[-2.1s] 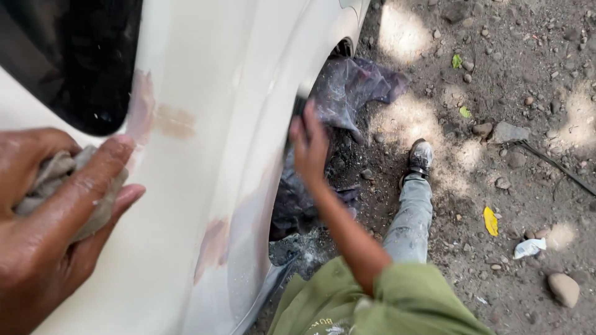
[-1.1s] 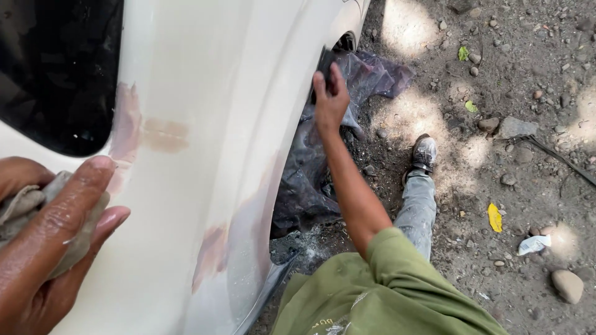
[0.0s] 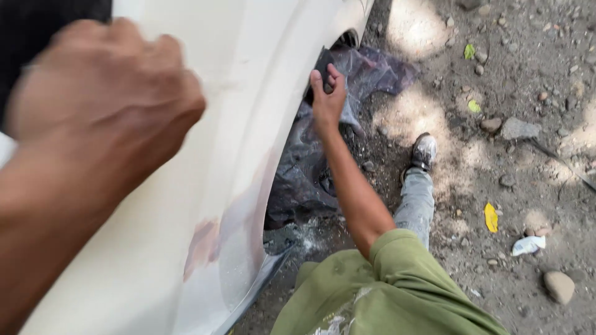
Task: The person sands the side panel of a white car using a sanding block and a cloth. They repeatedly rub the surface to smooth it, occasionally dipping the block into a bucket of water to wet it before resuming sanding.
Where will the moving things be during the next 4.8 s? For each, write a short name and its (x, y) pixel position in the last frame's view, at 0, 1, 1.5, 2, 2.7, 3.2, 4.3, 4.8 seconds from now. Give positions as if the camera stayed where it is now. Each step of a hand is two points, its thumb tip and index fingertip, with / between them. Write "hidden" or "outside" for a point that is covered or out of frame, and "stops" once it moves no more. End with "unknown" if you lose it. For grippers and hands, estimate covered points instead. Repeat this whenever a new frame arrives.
black sanding block: (322, 71) (322, 80) (328, 68) (302, 125) (296, 126) (321, 68) (307, 92) (301, 89)
dark sandpaper sheet: (320, 68) (320, 77) (326, 66) (300, 123) (293, 125) (319, 65) (305, 90) (298, 86)
crumpled grey cloth: hidden (91, 133) (106, 112) (125, 96) (133, 90) (151, 82) (145, 79) (134, 76)
left hand: (149, 82)/(115, 105) (132, 176)/(123, 118) (136, 153)/(132, 94) (144, 142)/(132, 100) (118, 125)/(146, 91) (116, 126)/(133, 116) (112, 119)/(124, 115) (127, 133)/(133, 120)
right hand: (308, 83)/(321, 74) (315, 80)/(325, 68) (317, 77)/(331, 65) (294, 130)/(310, 115) (294, 116)/(309, 101) (307, 83)/(319, 75) (302, 115)/(315, 88) (299, 121)/(306, 92)

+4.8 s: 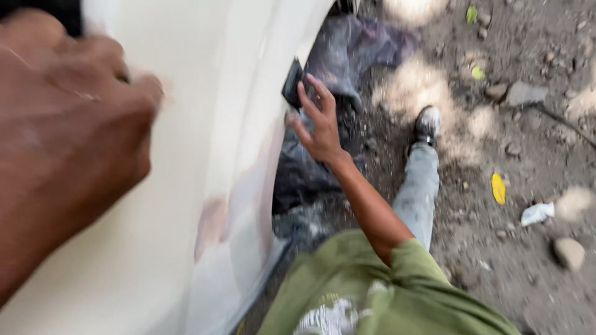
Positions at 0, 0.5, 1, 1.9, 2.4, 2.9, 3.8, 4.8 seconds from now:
black sanding block: (295, 86) (322, 118) (283, 147) (342, 95) (320, 120) (310, 130) (308, 128) (308, 92)
dark sandpaper sheet: (292, 84) (322, 116) (281, 146) (308, 81) (285, 81) (298, 119) (299, 116) (306, 88)
crumpled grey cloth: (129, 69) (118, 66) (106, 63) (193, 133) (228, 161) (233, 167) (239, 174) (111, 90)
left hand: (122, 125)/(128, 113) (117, 127)/(116, 119) (119, 123)/(117, 119) (262, 143)/(203, 115) (248, 103)/(228, 113) (267, 139)/(269, 116) (286, 164)/(272, 133) (204, 98)/(171, 110)
right hand: (294, 118)/(301, 88) (332, 106)/(316, 95) (281, 147)/(293, 123) (365, 96)/(350, 88) (320, 136)/(323, 108) (300, 160)/(311, 140) (288, 157)/(303, 127) (296, 105)/(305, 90)

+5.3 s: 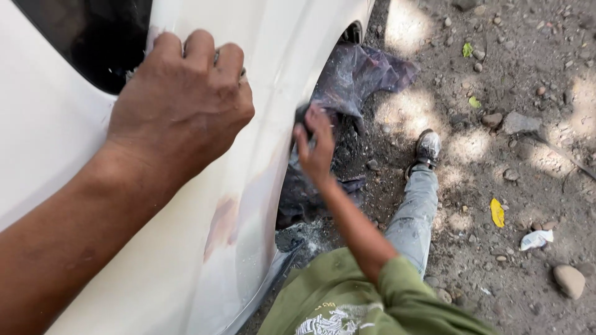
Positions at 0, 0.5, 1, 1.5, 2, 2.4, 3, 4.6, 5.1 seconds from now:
black sanding block: (304, 121) (295, 134) (300, 126) (311, 100) (299, 134) (306, 122) (308, 108) (364, 45) hidden
dark sandpaper sheet: (302, 118) (294, 131) (299, 122) (309, 100) (297, 133) (304, 121) (306, 106) (359, 42) hidden
left hand: (219, 82)/(197, 94) (212, 83)/(191, 89) (205, 81)/(190, 86) (203, 87)/(189, 94) (202, 96)/(181, 105) (200, 102)/(179, 116) (199, 95)/(179, 105) (221, 83)/(203, 87) unknown
right hand: (299, 125)/(305, 110) (294, 133)/(303, 118) (294, 132)/(302, 117) (304, 108)/(316, 91) (297, 129)/(306, 111) (304, 115)/(315, 97) (305, 109)/(308, 94) (351, 70)/(357, 58) unknown

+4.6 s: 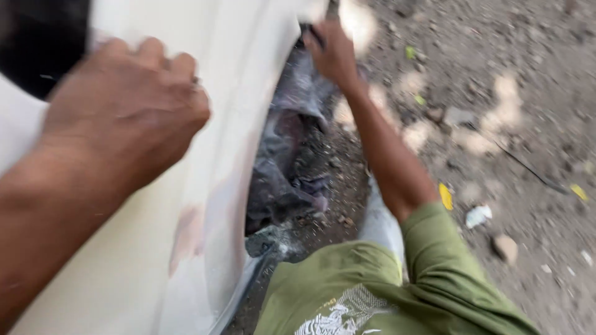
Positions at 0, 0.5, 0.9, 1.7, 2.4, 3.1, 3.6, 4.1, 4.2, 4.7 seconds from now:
black sanding block: (312, 33) hidden hidden (241, 108) (240, 117) (242, 135) (244, 108) (247, 79) (237, 130) (245, 106)
dark sandpaper sheet: (308, 31) hidden hidden (237, 105) (238, 115) (239, 135) (241, 107) (244, 77) (235, 127) (242, 104)
crumpled grey cloth: hidden hidden hidden (69, 86) (104, 105) (102, 118) (109, 128) (54, 124) (42, 123) outside

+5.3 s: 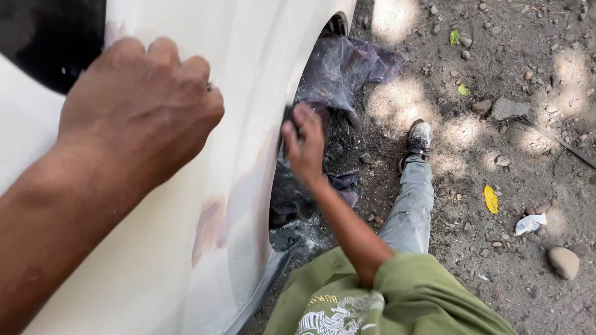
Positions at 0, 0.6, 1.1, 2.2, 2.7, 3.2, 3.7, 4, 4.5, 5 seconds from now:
black sanding block: (292, 124) (289, 121) (302, 96) (293, 122) (295, 111) (285, 126) (284, 133) (288, 128) (284, 135) (295, 99)
dark sandpaper sheet: (289, 121) (287, 118) (299, 95) (290, 119) (292, 108) (282, 123) (281, 132) (285, 125) (281, 132) (293, 97)
left hand: (177, 99)/(162, 110) (166, 104)/(153, 111) (166, 117)/(152, 125) (182, 97)/(152, 111) (187, 104)/(161, 115) (183, 106)/(161, 112) (188, 106)/(157, 115) (187, 106)/(162, 122) (184, 104)/(155, 118) (177, 106)/(148, 120)
right hand: (286, 126)/(294, 109) (285, 123)/(294, 105) (293, 104)/(301, 90) (283, 129)/(292, 113) (286, 117)/(295, 101) (281, 125)/(288, 103) (284, 128)/(289, 109) (286, 128)/(292, 107) (282, 129)/(288, 110) (285, 115)/(291, 95)

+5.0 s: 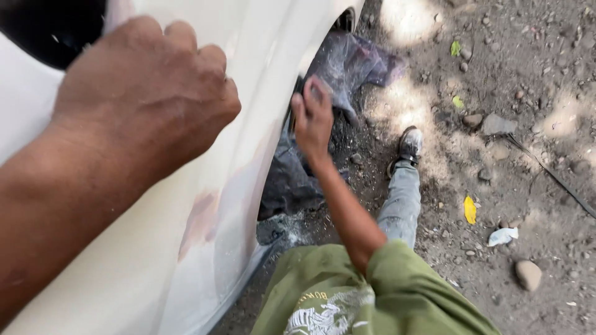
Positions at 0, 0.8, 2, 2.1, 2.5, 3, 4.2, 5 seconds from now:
black sanding block: (300, 96) (299, 97) (306, 88) (292, 119) (291, 129) (315, 77) (307, 83) (311, 65)
dark sandpaper sheet: (298, 93) (296, 95) (303, 87) (290, 118) (289, 126) (313, 75) (304, 81) (308, 62)
crumpled grey cloth: hidden hidden hidden hidden (85, 63) (93, 77) (79, 66) hidden
left hand: (189, 88)/(157, 99) (192, 84)/(170, 92) (177, 93)/(150, 104) (175, 89)/(149, 102) (184, 91)/(156, 108) (181, 100)/(154, 115) (176, 86)/(146, 113) (189, 81)/(155, 99)
right hand: (288, 111)/(297, 92) (291, 112)/(297, 94) (299, 100)/(306, 82) (292, 115)/(298, 97) (289, 120)/(296, 102) (305, 87)/(315, 72) (298, 94)/(309, 74) (302, 80)/(314, 61)

